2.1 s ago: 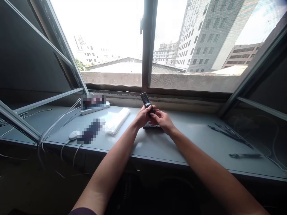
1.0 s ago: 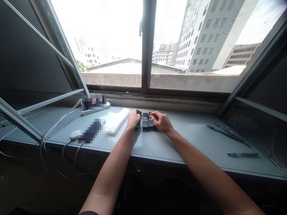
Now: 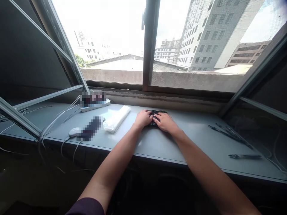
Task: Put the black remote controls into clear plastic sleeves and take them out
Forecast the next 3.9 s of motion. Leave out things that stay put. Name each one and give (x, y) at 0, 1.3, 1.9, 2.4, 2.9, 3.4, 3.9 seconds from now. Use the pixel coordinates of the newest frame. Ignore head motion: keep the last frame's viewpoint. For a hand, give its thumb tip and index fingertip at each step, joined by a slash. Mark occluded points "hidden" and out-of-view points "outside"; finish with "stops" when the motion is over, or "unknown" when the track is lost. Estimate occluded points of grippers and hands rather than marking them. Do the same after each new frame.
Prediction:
clear plastic sleeve: hidden (122, 117) (121, 117) (153, 104) (142, 104) (141, 106) (138, 106)
left hand: (152, 115)/(152, 114) (136, 110)/(131, 113) (137, 109)/(133, 110) (153, 106)/(151, 98) (132, 99)/(131, 96) (151, 107)/(153, 107) (147, 103)/(147, 103)
right hand: (154, 119)/(154, 115) (154, 117)/(154, 116) (153, 115)/(154, 117) (151, 116)/(153, 108) (152, 113)/(152, 113) (156, 113)/(152, 107) (156, 110)/(154, 107)

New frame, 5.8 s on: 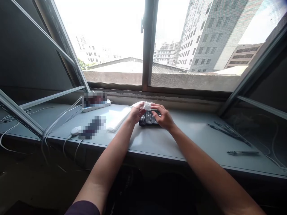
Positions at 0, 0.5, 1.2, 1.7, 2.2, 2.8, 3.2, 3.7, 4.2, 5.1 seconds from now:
clear plastic sleeve: (141, 106) (141, 105) (138, 103) (138, 106) (139, 109) (139, 110) (139, 106) (136, 108) stops
left hand: (144, 102)/(143, 103) (142, 102)/(142, 102) (130, 103)/(135, 102) (131, 101)/(134, 100) unknown
right hand: (153, 112)/(149, 109) (154, 111)/(150, 104) (150, 115)/(147, 111) (148, 117)/(145, 109) (145, 121)/(143, 115) (145, 122)/(142, 116) (144, 122)/(143, 107) (147, 120)/(143, 115) (167, 115)/(170, 111) (164, 114)/(168, 115)

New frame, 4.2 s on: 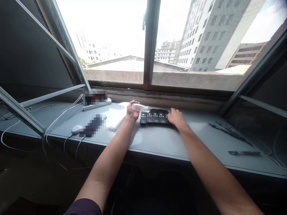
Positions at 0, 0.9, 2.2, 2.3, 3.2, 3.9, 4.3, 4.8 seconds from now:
black remote control: (169, 117) (171, 115) (173, 105) (173, 104) (169, 107) (168, 107) (158, 106) (154, 106)
right hand: (169, 114)/(171, 110) (165, 113)/(170, 114) (177, 108)/(173, 107) (176, 108)/(172, 107) (175, 108)/(171, 108) (174, 108)/(167, 107) (166, 110)/(160, 109) (157, 111)/(152, 111)

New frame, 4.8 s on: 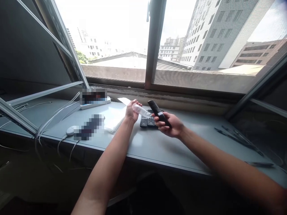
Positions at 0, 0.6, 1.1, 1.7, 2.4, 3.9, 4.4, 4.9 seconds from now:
black remote control: (159, 114) (156, 117) (155, 118) (154, 116) (159, 123) (152, 126) (152, 123) (144, 119)
clear plastic sleeve: (135, 107) (133, 108) (130, 108) (130, 109) (129, 107) (132, 104) (140, 103) (136, 106)
left hand: (136, 100)/(134, 101) (135, 100)/(133, 101) (126, 101)/(127, 101) (125, 103)/(127, 102) (122, 100)/(125, 102) (133, 98)/(132, 98) (149, 103)/(151, 98) (141, 98)/(141, 95)
right hand: (159, 113)/(153, 113) (158, 115)/(150, 115) (159, 113)/(152, 114) (154, 122)/(151, 114) (155, 124)/(154, 121) (150, 125)/(145, 125) (150, 120)/(148, 122) (147, 126)/(145, 129)

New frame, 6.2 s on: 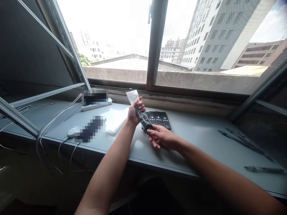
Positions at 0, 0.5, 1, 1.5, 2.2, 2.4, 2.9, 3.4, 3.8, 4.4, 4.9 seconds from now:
black remote control: (143, 118) (147, 114) (146, 116) (147, 112) (142, 113) (146, 112) (146, 116) (145, 117) (147, 116) (148, 116) (152, 120)
clear plastic sleeve: (139, 110) (144, 108) (144, 113) (146, 111) (142, 113) (147, 113) (146, 116) (145, 117) (147, 116) (148, 115) (152, 119)
left hand: (139, 99)/(140, 97) (145, 100)/(147, 98) (143, 99)/(143, 98) (144, 100)/(148, 100) (137, 100)/(140, 98) (145, 100)/(149, 100) (142, 102)/(144, 99) (140, 103)/(142, 100) (145, 103)/(147, 100) (147, 104)/(151, 105) (156, 106)/(158, 113)
right hand: (147, 131)/(148, 131) (149, 126)/(150, 126) (148, 130)/(148, 128) (150, 124)/(150, 129) (148, 125)/(148, 128) (150, 123)/(149, 128) (151, 123)/(149, 128) (150, 133)/(145, 130) (151, 124)/(145, 133) (147, 135)/(142, 132) (152, 130)/(151, 136)

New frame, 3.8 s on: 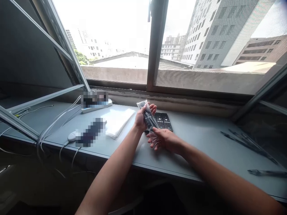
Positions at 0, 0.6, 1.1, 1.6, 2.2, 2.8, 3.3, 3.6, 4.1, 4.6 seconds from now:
black remote control: (149, 118) (149, 118) (153, 123) (157, 122) (156, 120) (157, 119) (180, 122) (177, 123) stops
clear plastic sleeve: (149, 118) (149, 118) (154, 121) (158, 120) (157, 118) (157, 115) (179, 120) (176, 121) stops
left hand: (146, 105)/(149, 102) (148, 105)/(153, 106) (158, 108)/(160, 115) (162, 112)/(170, 117) (160, 111)/(165, 111) (156, 109)/(163, 110) (149, 104)/(154, 105) stops
right hand: (153, 127)/(147, 136) (149, 138)/(144, 136) (154, 133)/(153, 139) (158, 129)/(159, 134) (167, 119)/(163, 117) (159, 128)/(151, 125) (177, 121)/(172, 119) (175, 125)/(173, 124) (174, 132)/(172, 126) (174, 128)/(173, 128)

